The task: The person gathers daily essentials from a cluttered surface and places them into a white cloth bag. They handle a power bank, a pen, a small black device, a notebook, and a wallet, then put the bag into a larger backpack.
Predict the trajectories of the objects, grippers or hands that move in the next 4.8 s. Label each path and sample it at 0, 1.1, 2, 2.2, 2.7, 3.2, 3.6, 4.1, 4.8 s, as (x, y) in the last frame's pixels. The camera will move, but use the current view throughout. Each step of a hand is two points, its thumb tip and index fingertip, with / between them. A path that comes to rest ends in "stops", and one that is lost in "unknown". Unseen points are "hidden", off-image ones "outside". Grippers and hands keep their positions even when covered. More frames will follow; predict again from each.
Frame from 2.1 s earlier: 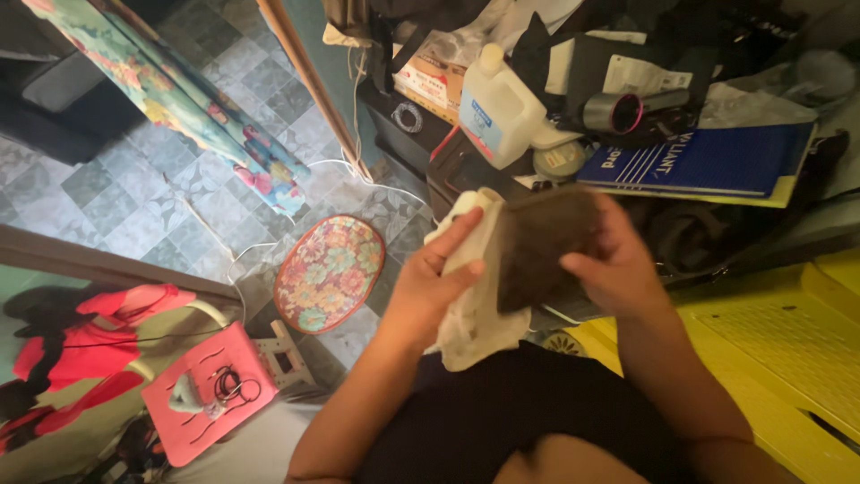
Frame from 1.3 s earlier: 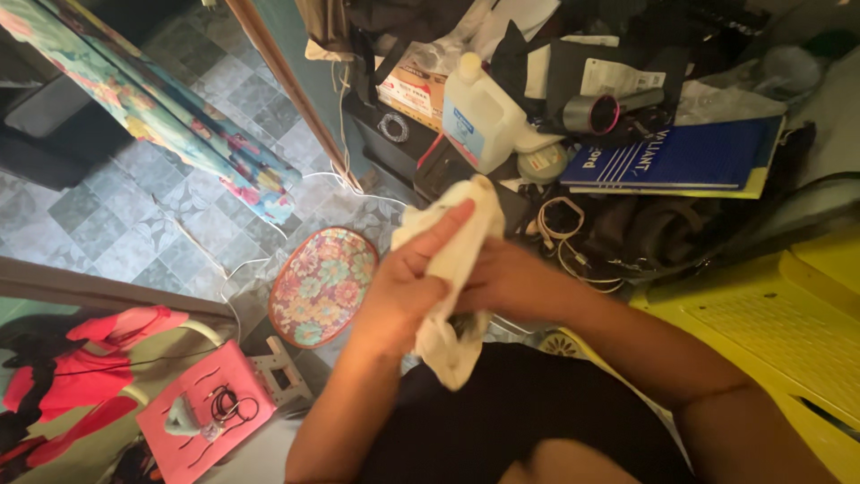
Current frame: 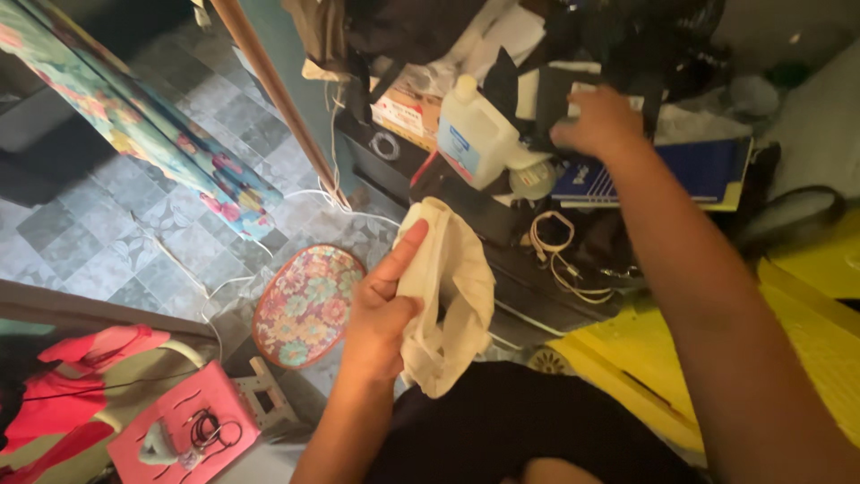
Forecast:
white cloth bag: (446, 296) (437, 273) (452, 240) (440, 248) (458, 273) (453, 274) (445, 273) (447, 274) (440, 267)
silver and pink hair dryer: (567, 132) (670, 192) hidden hidden hidden hidden hidden hidden hidden
small dark patterned pouch: (615, 148) (615, 148) (615, 148) (615, 148) (615, 148) (594, 136) (587, 190) hidden hidden
smartwatch with pink strap: (551, 231) (551, 231) (551, 231) (551, 231) (551, 231) (551, 231) (551, 231) (551, 231) (531, 234)
left hand: (420, 309)/(424, 227) (412, 279)/(421, 192) (491, 275)/(523, 196) (479, 279)/(506, 201) (425, 277)/(443, 201) (419, 279)/(436, 199) (421, 278)/(432, 196) (448, 293)/(458, 211) (410, 271)/(417, 198)
right hand: (556, 137)/(570, 97) (764, 255)/(739, 159) (482, 260)/(480, 231) (490, 262)/(497, 255) (523, 173)/(518, 157) (604, 132)/(612, 123) (638, 149)/(628, 161) (433, 280)/(420, 266) (531, 239)/(530, 222)

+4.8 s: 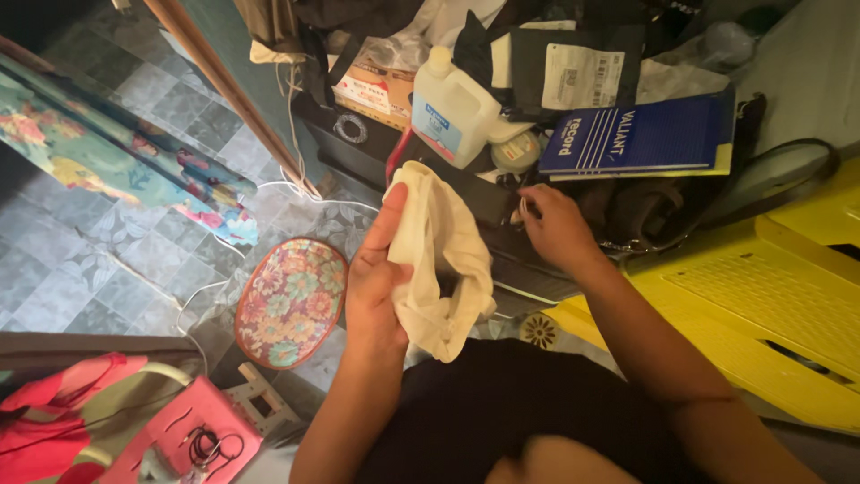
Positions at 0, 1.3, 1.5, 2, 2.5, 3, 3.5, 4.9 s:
white cloth bag: (441, 262) (434, 252) (428, 254) (410, 254) (428, 293) (432, 280) (421, 278) (425, 288)
smartwatch with pink strap: (525, 210) (448, 257) (435, 256) (459, 248) (434, 307) (452, 291) (476, 270) (438, 315)
left hand: (409, 272)/(404, 190) (399, 249)/(426, 161) (396, 253)/(423, 161) (358, 278)/(363, 178) (383, 315)/(391, 214) (401, 313)/(418, 213) (389, 290)/(405, 189) (394, 303)/(413, 207)
right hand: (524, 213)/(520, 196) (453, 277)/(439, 261) (438, 287)/(425, 267) (479, 256)/(469, 243) (475, 316)/(450, 306) (444, 339)/(427, 323) (439, 289)/(443, 285) (445, 297)/(431, 286)

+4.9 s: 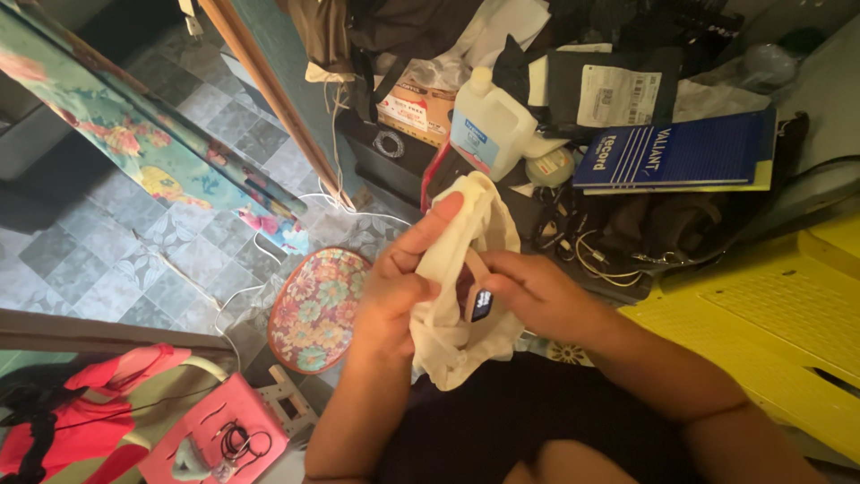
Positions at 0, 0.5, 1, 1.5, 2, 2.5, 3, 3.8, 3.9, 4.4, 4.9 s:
white cloth bag: (460, 280) (471, 279) (463, 281) (460, 279) (431, 265) (429, 272) (429, 263) (459, 268) (459, 269) (471, 265) (476, 259)
smartwatch with pink strap: (478, 289) (466, 291) (452, 293) (447, 288) (425, 275) (435, 276) (445, 267) (466, 278) (467, 282) (478, 279) (471, 270)
blue Valiant record book: (672, 153) (672, 153) (663, 152) (660, 151) (673, 123) (537, 199) (476, 230) (489, 251) (486, 253) (509, 245) (512, 239)
blue and yellow Victory pad: (736, 186) (736, 186) (736, 186) (736, 186) (736, 186) (736, 186) (736, 186) (736, 186) (736, 186) (736, 186) (673, 159)
left hand: (430, 290)/(453, 205) (445, 294)/(471, 212) (423, 289)/(446, 205) (418, 287)/(437, 199) (393, 276)/(394, 181) (406, 280)/(403, 184) (417, 278)/(411, 179) (438, 278)/(431, 188) (440, 277)/(435, 187) (450, 273)/(451, 185) (442, 267)/(444, 179)
right hand: (476, 291)/(463, 282) (470, 317)/(461, 296) (626, 205)/(629, 154) (661, 169)/(655, 163) (682, 170)/(713, 123) (547, 238)/(573, 186) (465, 304)/(487, 236) (490, 297)/(495, 281) (485, 302)/(491, 286) (495, 308)/(507, 275) (708, 161)/(748, 136)

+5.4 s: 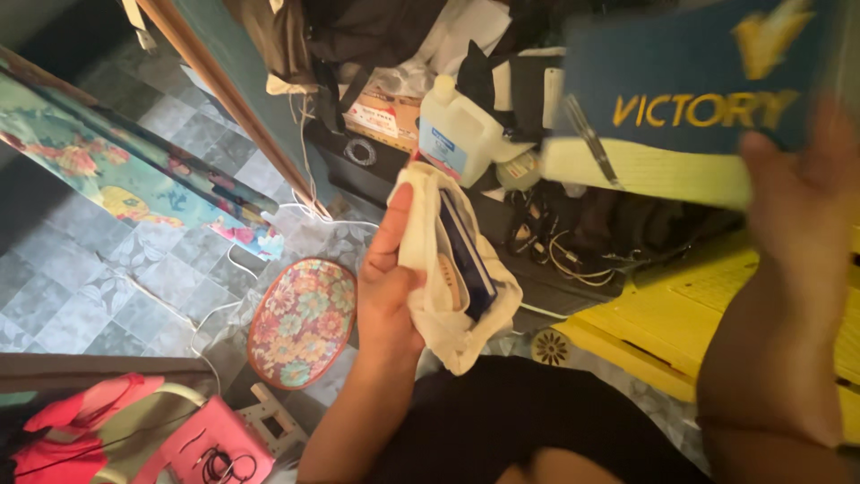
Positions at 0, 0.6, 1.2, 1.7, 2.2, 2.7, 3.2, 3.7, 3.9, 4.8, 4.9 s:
white cloth bag: (450, 269) (416, 268) (425, 280) (401, 270) (423, 283) (450, 287) (424, 303) (426, 285) (417, 271) (467, 322) (471, 316)
smartwatch with pink strap: (449, 280) (424, 260) (434, 271) (443, 279) (452, 288) (461, 297) (421, 285) (444, 273) (411, 242) hidden hidden
blue Valiant record book: (468, 262) (421, 224) hidden hidden hidden (474, 291) (495, 305) (489, 295) (458, 311) (479, 323) (487, 314)
blue and yellow Victory pad: (685, 114) (554, 239) (519, 248) (485, 308) (478, 293) (492, 312) (463, 296) (458, 288) (441, 283) (464, 317) (466, 310)
left hand: (419, 274)/(412, 181) (398, 265)/(371, 180) (416, 276)/(384, 196) (400, 274)/(354, 193) (424, 296)/(389, 210) (436, 299)/(434, 210) (383, 288)/(361, 230) (403, 338)/(398, 319) (360, 320)/(354, 277) (434, 359)/(406, 285) (435, 355)/(410, 279)
right hand: (742, 148)/(792, 88) (651, 287)/(657, 260) (590, 291)/(586, 211) (532, 376)/(500, 279) (509, 314)/(485, 258) (465, 271)/(479, 204) (468, 225)/(455, 205) (472, 196)/(464, 178) (485, 186)/(480, 161) (526, 333)/(496, 311) (533, 315)/(506, 296)

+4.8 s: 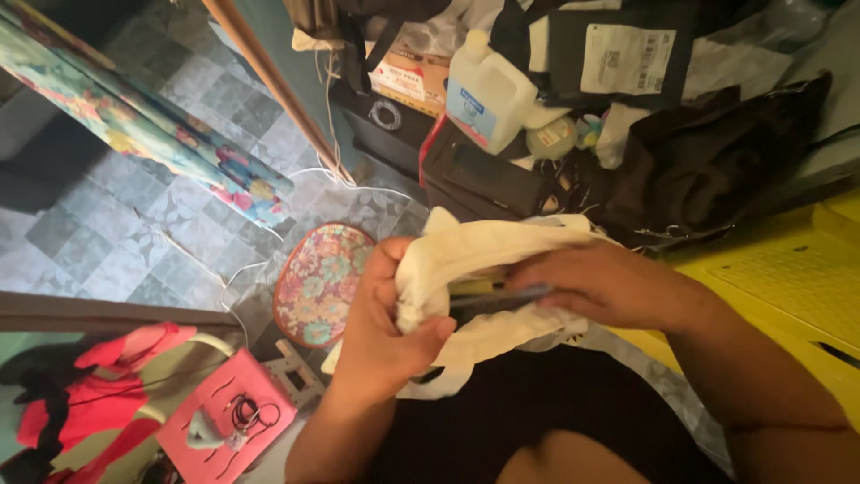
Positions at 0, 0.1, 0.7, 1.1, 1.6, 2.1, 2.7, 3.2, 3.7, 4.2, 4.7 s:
white cloth bag: (486, 293) (491, 288) (490, 297) (467, 271) (514, 304) (513, 304) (463, 302) (488, 313) (499, 307) (512, 293) (560, 297)
blue Valiant record book: (500, 297) (508, 288) (536, 287) (581, 288) (560, 307) (501, 321) (502, 288) (504, 304) hidden hidden hidden
blue and yellow Victory pad: (481, 285) (484, 280) (506, 280) (558, 274) (539, 301) (492, 317) (466, 294) (468, 302) (490, 303) (507, 285) (562, 287)
dark lanyard with ID card: (564, 186) (564, 186) (564, 186) (564, 186) (564, 186) (564, 186) (564, 186) (564, 186) (573, 183) (652, 103) (644, 122)
left hand: (451, 327)/(426, 252) (452, 324)/(431, 247) (465, 332)/(449, 260) (460, 374)/(463, 298) (470, 332)/(460, 261) (483, 311)/(465, 278) (420, 307)/(397, 315) (414, 349)/(427, 313) (451, 325)/(447, 275) (479, 278)/(471, 264) (532, 250)/(510, 196)
right hand: (547, 310)/(518, 285) (556, 292)/(530, 271) (532, 301)/(513, 266) (570, 291)/(559, 256) (591, 313)/(565, 287) (509, 333)/(479, 300) (532, 319)/(513, 298) (567, 330)/(550, 319) (554, 206)/(556, 194) outside outside

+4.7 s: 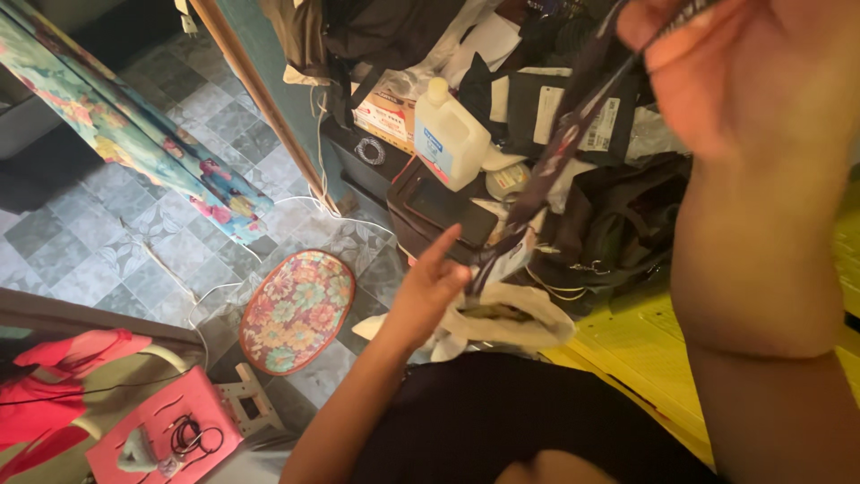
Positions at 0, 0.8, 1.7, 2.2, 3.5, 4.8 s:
white cloth bag: (494, 323) (513, 335) (499, 333) (496, 315) (496, 312) (475, 310)
blue and yellow Victory pad: (497, 313) hidden (501, 332) hidden hidden hidden
dark lanyard with ID card: (551, 168) (511, 271) (595, 227) (508, 340) hidden hidden
left hand: (472, 276)/(459, 225) (490, 266)/(489, 254) (470, 312)/(466, 276) (492, 291)/(491, 266) (480, 294)/(481, 288) (448, 289)/(445, 282)
right hand: outside/(723, 25) (587, 177)/(560, 145) (631, 210)/(637, 194) (496, 329)/(477, 316) (451, 341)/(419, 337) (706, 203)/(704, 172)

